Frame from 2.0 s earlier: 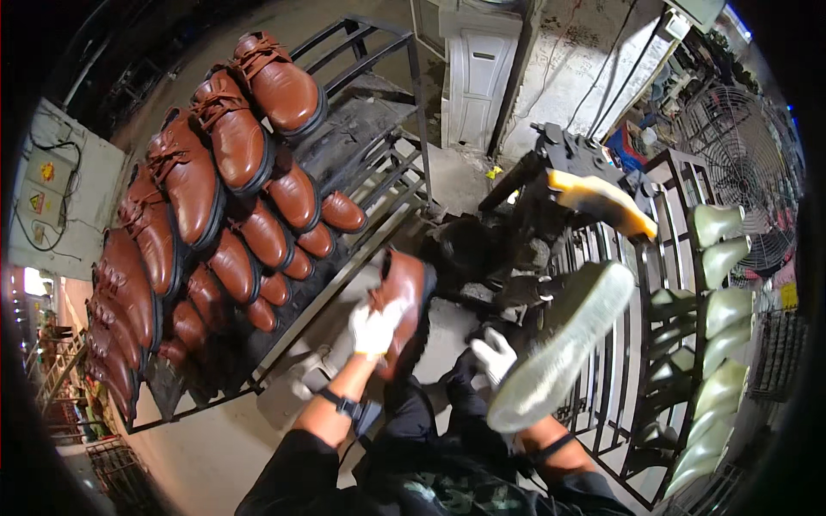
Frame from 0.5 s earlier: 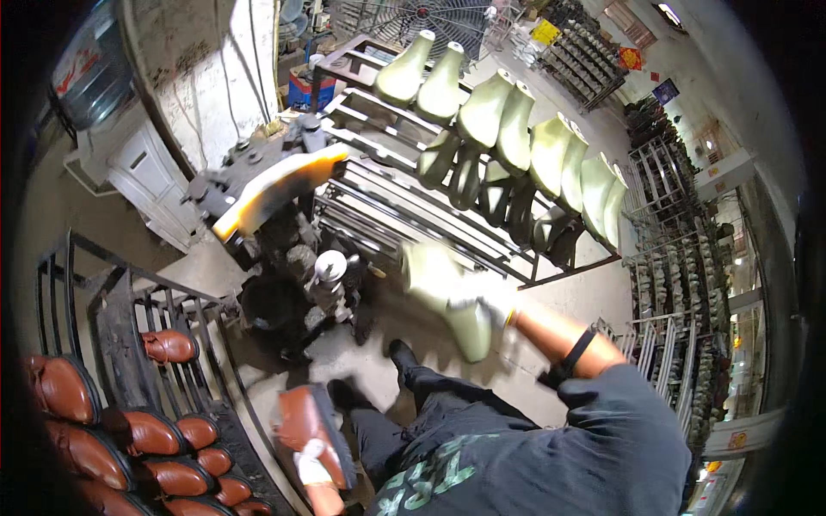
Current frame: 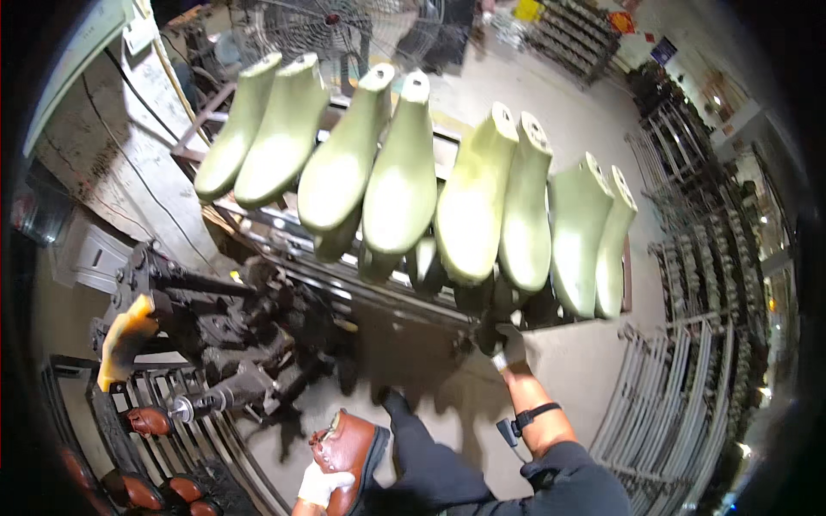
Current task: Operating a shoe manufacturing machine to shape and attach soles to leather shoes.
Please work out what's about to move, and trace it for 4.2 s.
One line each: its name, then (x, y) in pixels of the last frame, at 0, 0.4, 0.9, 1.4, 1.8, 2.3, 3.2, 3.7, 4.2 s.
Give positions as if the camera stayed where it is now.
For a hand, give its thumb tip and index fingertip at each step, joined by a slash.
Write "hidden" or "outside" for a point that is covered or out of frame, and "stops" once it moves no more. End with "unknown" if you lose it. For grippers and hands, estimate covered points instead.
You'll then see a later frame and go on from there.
brown leather shoe: (346, 458) (341, 450) (195, 470) (174, 499) (180, 491) (178, 505) (199, 488) (217, 499) (364, 507)
left hand: (352, 475)/(340, 455) (351, 464)/(341, 438) (298, 484)/(291, 469) (197, 437)/(190, 419) (213, 448)/(192, 416) (206, 463)/(188, 422) (279, 475)/(244, 456) (277, 458)/(249, 441) (358, 488)/(347, 477)
right hand: (502, 326)/(494, 312) (461, 355)/(448, 352) (213, 433)/(203, 319) (171, 442)/(124, 349) (197, 469)/(183, 419) (228, 484)/(217, 447) (227, 476)/(207, 438) (151, 466)/(143, 441) outside/(341, 479)

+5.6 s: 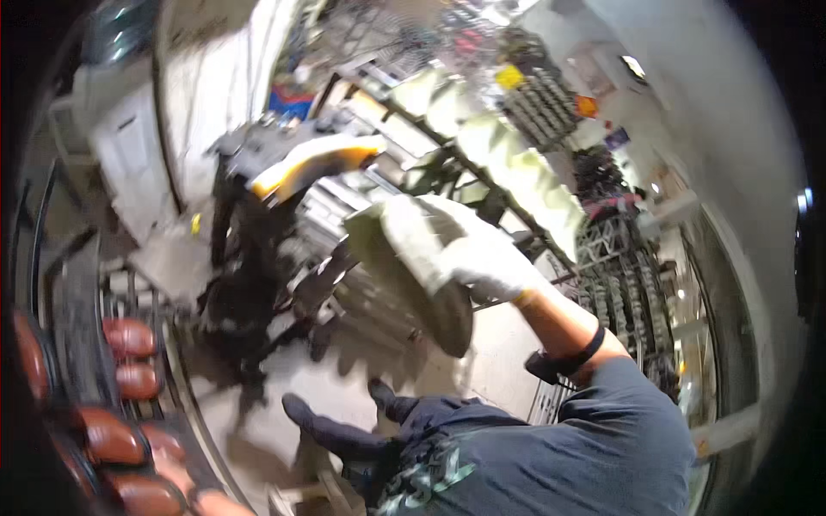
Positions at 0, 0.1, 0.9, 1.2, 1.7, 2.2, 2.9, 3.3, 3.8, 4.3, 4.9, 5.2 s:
brown leather shoe: (161, 446) (201, 450) (389, 395) (412, 366) (467, 250) (468, 241) (469, 223) (448, 280) (407, 290) (432, 316) (457, 314) (465, 317)
green shoe last: (410, 268) (417, 283) (464, 292) (468, 287) (475, 279) (483, 271) stops
left hand: (194, 409)/(200, 403) (286, 402)/(288, 394) (377, 409)/(356, 394) (403, 373)/(387, 361) (389, 359)/(375, 352) (270, 289)/(273, 271) (387, 311)/(365, 290) (322, 295)/(325, 278) (361, 328)/(336, 304) (391, 330)/(338, 294) (440, 288)/(392, 230) (450, 263)/(445, 254)
right hand: (434, 250)/(400, 233) (391, 280)/(380, 204) (458, 285)/(454, 281) (452, 286)/(445, 285) (426, 236)/(420, 179) (378, 257)/(381, 157) (395, 247)/(382, 166) (417, 282)/(381, 256) (407, 316)/(374, 279) (412, 327)/(385, 288) (417, 314)/(396, 277) (395, 326)/(374, 294)

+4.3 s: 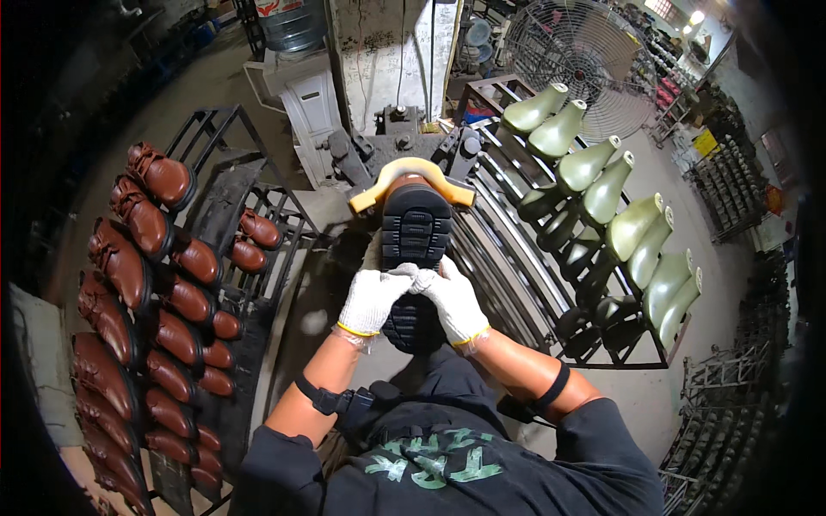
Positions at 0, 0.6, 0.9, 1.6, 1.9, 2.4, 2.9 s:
brown leather shoe: (416, 262) (421, 250) (417, 255) (436, 292) (394, 402) (336, 361) (244, 295)
left hand: (407, 279)/(388, 235) (437, 246)/(414, 183) (441, 220)/(438, 210) (444, 323)/(441, 316) (365, 375)/(365, 361) (325, 374)/(315, 365) (236, 303)/(234, 303)
right hand: (416, 278)/(419, 243) (431, 275)/(436, 243) (414, 280)/(422, 256) (427, 335)/(437, 282) (427, 423)/(405, 380) (340, 350)/(335, 351) (405, 374)/(410, 372)

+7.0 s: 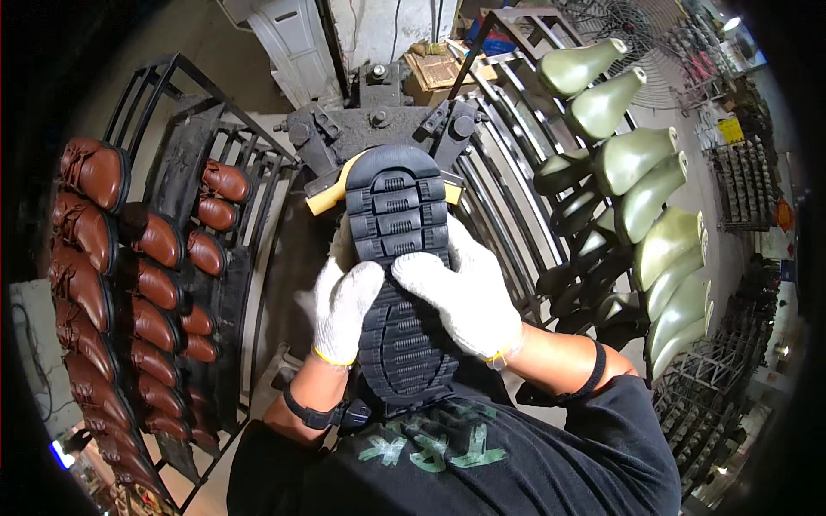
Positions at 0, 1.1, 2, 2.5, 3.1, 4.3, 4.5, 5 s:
brown leather shoe: (400, 271) (331, 352) (210, 288) stops
brown leather shoe: (196, 320) (196, 320) (209, 319) (216, 319) (258, 334) (410, 310) (437, 262) (454, 230)
green shoe last: hidden (369, 270) (369, 270) (369, 270) (399, 287) hidden hidden hidden
left hand: (321, 270)/(359, 252) (323, 366)/(327, 366) (194, 289)/(194, 295) (223, 370)/(218, 370) (316, 346)/(316, 330) (398, 306)/(395, 284) (415, 294)/(415, 290) (325, 292)/(323, 279)
right hand: (405, 270)/(398, 215) (366, 378)/(358, 354) (373, 344)/(381, 337) (404, 341)/(409, 336) (390, 226)/(446, 155) (492, 276)/(488, 253) (467, 266)/(494, 215) (434, 214)/(515, 150)

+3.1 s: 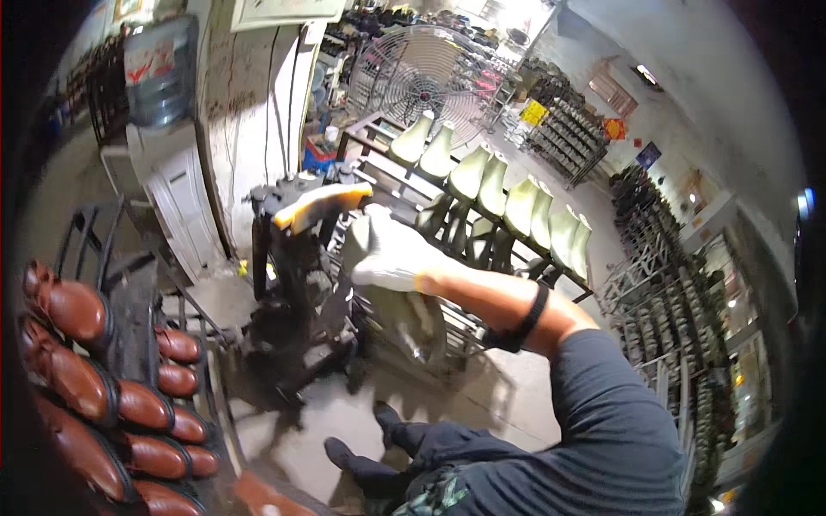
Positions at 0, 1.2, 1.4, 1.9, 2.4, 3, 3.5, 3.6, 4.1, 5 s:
brown leather shoe: (271, 497) (392, 372) (390, 317) (392, 273) (400, 270) (378, 299) (381, 306) (372, 314) (375, 319) (220, 515)
left hand: (335, 461)/(324, 451) (382, 366)/(367, 356) (390, 340)/(387, 340) (325, 383)/(316, 377) (331, 368)/(325, 363) (352, 301)/(329, 283) (359, 318)/(351, 304) (361, 326)/(356, 313) (361, 357)/(377, 344) (201, 513)/outside
right hand: (363, 272)/(368, 224) (425, 310)/(411, 301) (413, 286)/(404, 260) (385, 250)/(400, 205) (383, 253)/(393, 196) (376, 276)/(355, 267) (390, 301)/(368, 290) (389, 311)/(373, 300) (405, 350)/(402, 315) (400, 419)/(404, 419)

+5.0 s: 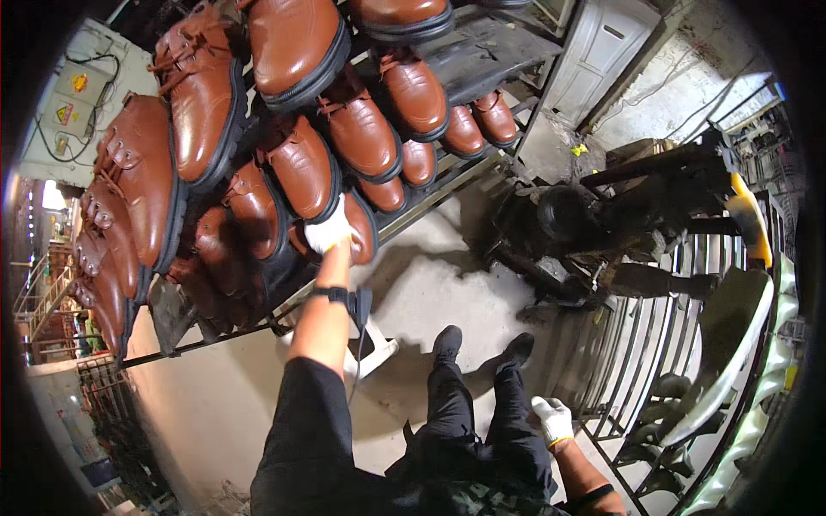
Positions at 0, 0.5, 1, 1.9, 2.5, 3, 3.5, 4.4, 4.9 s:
brown leather shoe: (355, 230) (384, 213) stops
brown leather shoe: (303, 241) (338, 246) (449, 371) (525, 372) (677, 395) (789, 345) (681, 320) (727, 354) (533, 418)
green shoe last: (723, 348) (723, 348) (732, 409) (664, 374) hidden hidden hidden hidden hidden
left hand: (344, 208)/(326, 197) (330, 218)/(316, 228) (443, 384)/(450, 368) (514, 382)/(520, 375) (639, 411)/(648, 399) (598, 326)/(604, 319) (629, 221)/(635, 225) (682, 364)/(683, 365) (499, 384)/(528, 363)
right hand: (537, 398)/(535, 402) (551, 411)/(551, 414) (742, 328)/(740, 324) (673, 380)/(673, 368) (697, 402)/(715, 379) (749, 332)/(784, 295) (729, 326)/(727, 308) (702, 377)/(705, 361) (522, 467)/(542, 421)

